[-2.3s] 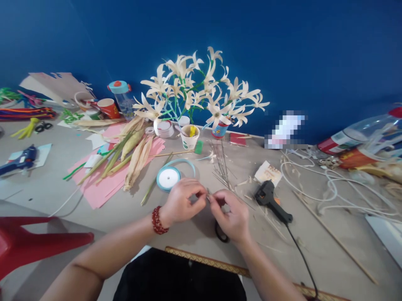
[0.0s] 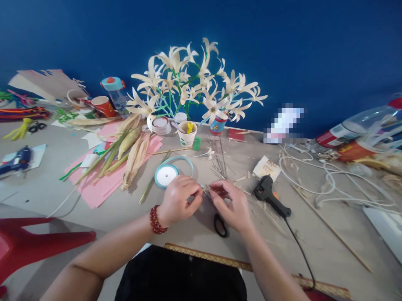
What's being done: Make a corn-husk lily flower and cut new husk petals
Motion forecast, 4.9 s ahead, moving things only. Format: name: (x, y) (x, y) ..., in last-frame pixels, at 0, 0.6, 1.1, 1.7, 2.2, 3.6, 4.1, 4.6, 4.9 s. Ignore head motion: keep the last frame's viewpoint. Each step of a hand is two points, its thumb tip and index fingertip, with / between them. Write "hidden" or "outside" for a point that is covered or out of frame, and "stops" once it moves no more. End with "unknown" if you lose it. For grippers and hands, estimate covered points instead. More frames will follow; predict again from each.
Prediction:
small folded husk petal: (205, 191) (205, 188) (205, 189) (205, 190) (205, 193) (209, 204) (218, 201) (207, 204) (205, 198)
left hand: (200, 191)/(200, 198) (201, 192)/(199, 199) (200, 191)/(198, 199) (199, 191)/(204, 192) (202, 189)/(203, 191) (199, 197)/(199, 202) (198, 199)/(197, 202) (205, 204)/(200, 204) (201, 198)/(196, 199)
right hand: (214, 191)/(211, 190) (211, 192)/(209, 192) (212, 192)/(210, 192) (213, 190)/(209, 196) (209, 196)/(208, 196) (214, 198)/(216, 203) (219, 194)/(221, 200) (210, 199)/(211, 203) (218, 191)/(219, 196)

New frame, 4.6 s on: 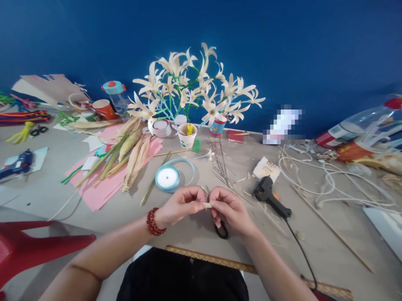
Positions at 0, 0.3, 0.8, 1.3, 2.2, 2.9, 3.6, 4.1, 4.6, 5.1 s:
small folded husk petal: (207, 205) (206, 199) (208, 208) (210, 206) (210, 207) (209, 206) (209, 205) (210, 204) (212, 197) (206, 198)
left hand: (206, 206)/(201, 205) (202, 199)/(197, 200) (209, 208)/(203, 210) (208, 206)/(205, 208) (207, 206)/(202, 208) (206, 204)/(204, 206) (207, 205)/(205, 206) (207, 204)/(203, 205) (199, 197)/(200, 199) (204, 203)/(209, 195)
right hand: (210, 200)/(212, 204) (219, 193)/(219, 197) (208, 208)/(213, 212) (211, 202)/(214, 205) (213, 204)/(215, 207) (210, 203)/(212, 206) (211, 201)/(213, 205) (217, 197)/(216, 199) (218, 194)/(221, 200) (211, 193)/(213, 202)

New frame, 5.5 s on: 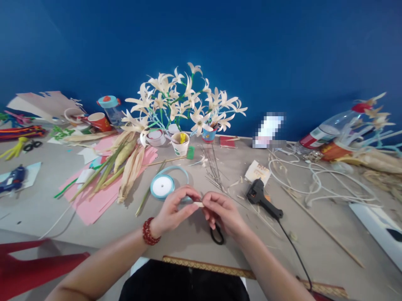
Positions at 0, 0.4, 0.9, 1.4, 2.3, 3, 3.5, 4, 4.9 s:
small folded husk petal: (199, 204) (201, 201) (204, 173) (197, 169) hidden hidden hidden hidden hidden
dried tan corn husk: (131, 172) (131, 172) (131, 172) (131, 172) (131, 172) (138, 173) stops
left hand: (196, 204)/(200, 199) (198, 199)/(196, 203) (201, 172)/(201, 174) (196, 167)/(197, 169) (134, 187)/(138, 186) (144, 198)/(146, 194) (148, 192)/(147, 187) (168, 200)/(172, 190) (149, 192)/(151, 191)
right hand: (204, 200)/(205, 207) (215, 190)/(212, 199) (204, 212)/(208, 221) (203, 214)/(207, 221) (208, 191)/(210, 200) (207, 192)/(208, 200) (261, 187)/(254, 192) (240, 217)/(237, 226) (208, 222)/(211, 235)

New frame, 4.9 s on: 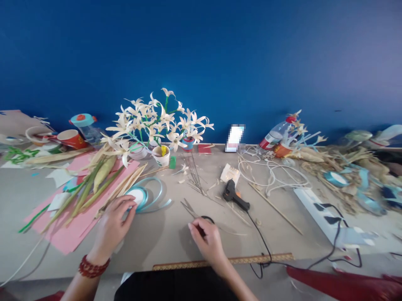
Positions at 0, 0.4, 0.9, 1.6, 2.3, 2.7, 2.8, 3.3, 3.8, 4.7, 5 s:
long narrow husk strip: (239, 217) (239, 217) (243, 196) (216, 201) (213, 217) (216, 221) (215, 222) (212, 219) (213, 220) (186, 198) (188, 204)
left hand: (135, 207)/(137, 206) (108, 205)/(110, 202) (130, 203)/(133, 201) (202, 224)/(203, 227) (183, 234)/(190, 235) (185, 235)/(192, 236) (185, 235)/(191, 237) (184, 234)/(190, 235) (185, 234)/(190, 236) (177, 218)/(177, 222) (180, 219)/(179, 225)
right hand: (191, 225)/(195, 236) (208, 216)/(207, 216) (244, 212)/(245, 213) (212, 208)/(215, 215) (203, 160)/(203, 157) (199, 160)/(199, 156) (196, 160)/(196, 158) (173, 166)/(172, 162) (172, 170)/(171, 165) (195, 181)/(193, 182) (183, 217)/(186, 223)

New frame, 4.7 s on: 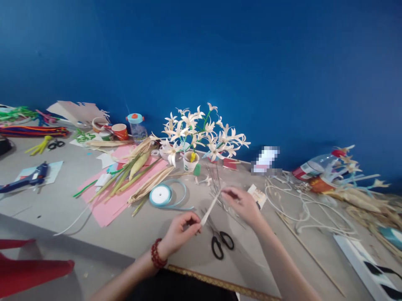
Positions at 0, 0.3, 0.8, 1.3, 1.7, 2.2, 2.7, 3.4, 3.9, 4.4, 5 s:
black-handled scissors: (217, 236) (217, 236) (217, 236) (222, 242) (229, 247) (220, 244) (224, 246) (233, 251) (228, 248) stops
long narrow husk strip: (210, 207) (213, 213) (206, 215) (192, 203) (191, 197) (202, 204) (207, 202) (222, 204) (222, 204) (221, 203) (223, 208)
left hand: (201, 224)/(200, 228) (206, 226)/(203, 232) (209, 233)/(202, 233) (198, 215)/(195, 220) (198, 204)/(198, 208) (212, 216)/(210, 220) (219, 219)/(214, 223) (222, 221)/(222, 231) (217, 226)/(216, 233) stops
right hand: (223, 193)/(220, 193) (210, 225)/(211, 231) (218, 237)/(219, 243) (231, 254)/(231, 253) (227, 264)/(224, 260) (222, 257)/(217, 254) (225, 258)/(221, 257) (233, 262)/(227, 261) (228, 258)/(225, 261) (226, 259)/(225, 264) (227, 255)/(226, 263)

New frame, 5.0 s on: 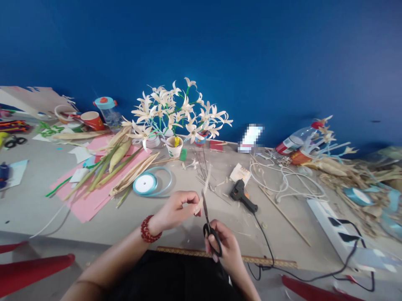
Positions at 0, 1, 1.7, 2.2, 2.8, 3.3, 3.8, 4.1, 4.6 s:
black-handled scissors: (209, 226) (216, 201) (202, 222) (201, 220) (201, 222) (204, 225) stops
long narrow husk strip: (205, 189) (197, 203) (187, 190) (189, 193) (188, 193) (190, 196) (193, 199) stops
left hand: (200, 206)/(198, 215) (200, 205)/(197, 206) (190, 192)/(187, 196) (191, 196)/(187, 199) (191, 196)/(187, 198) (193, 198)/(189, 200) (196, 202)/(191, 204) stops
right hand: (209, 232)/(210, 238) (203, 208)/(209, 205) (199, 233)/(200, 229) (196, 231)/(201, 229) (197, 232)/(206, 233) (199, 234)/(209, 236) (203, 237)/(209, 236) stops

